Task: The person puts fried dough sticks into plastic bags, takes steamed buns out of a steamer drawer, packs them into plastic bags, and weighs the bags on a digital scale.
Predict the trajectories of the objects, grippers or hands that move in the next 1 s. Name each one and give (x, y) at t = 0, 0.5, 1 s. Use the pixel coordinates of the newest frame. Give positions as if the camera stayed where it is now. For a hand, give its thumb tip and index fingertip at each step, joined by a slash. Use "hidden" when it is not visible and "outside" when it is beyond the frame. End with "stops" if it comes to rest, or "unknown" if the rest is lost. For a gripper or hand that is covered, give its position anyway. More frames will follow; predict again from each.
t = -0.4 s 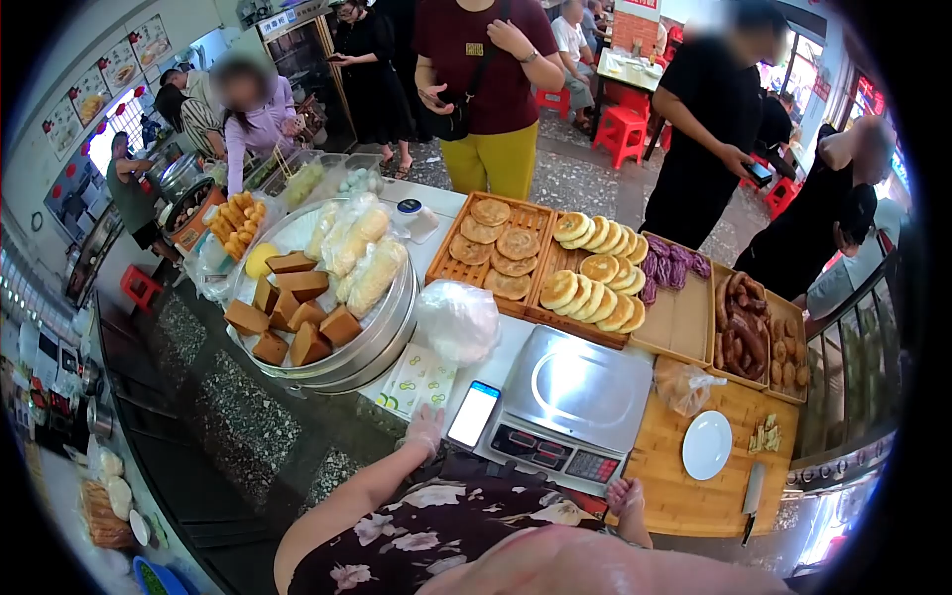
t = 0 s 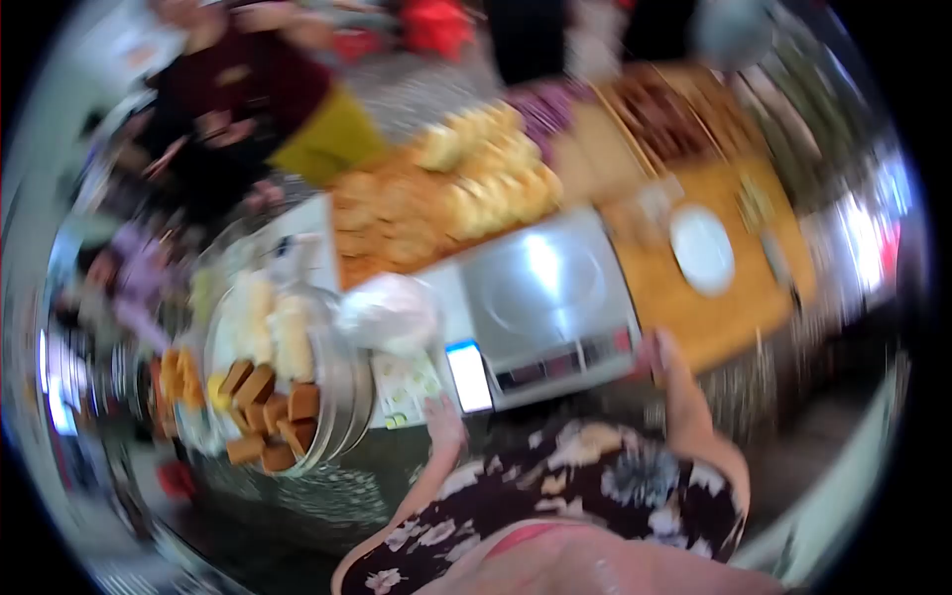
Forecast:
left hand: (453, 420)/(440, 395) (697, 327)/(688, 330) (685, 263)/(678, 270)
right hand: (652, 325)/(647, 338) (747, 340)/(742, 344) (842, 240)/(842, 237)

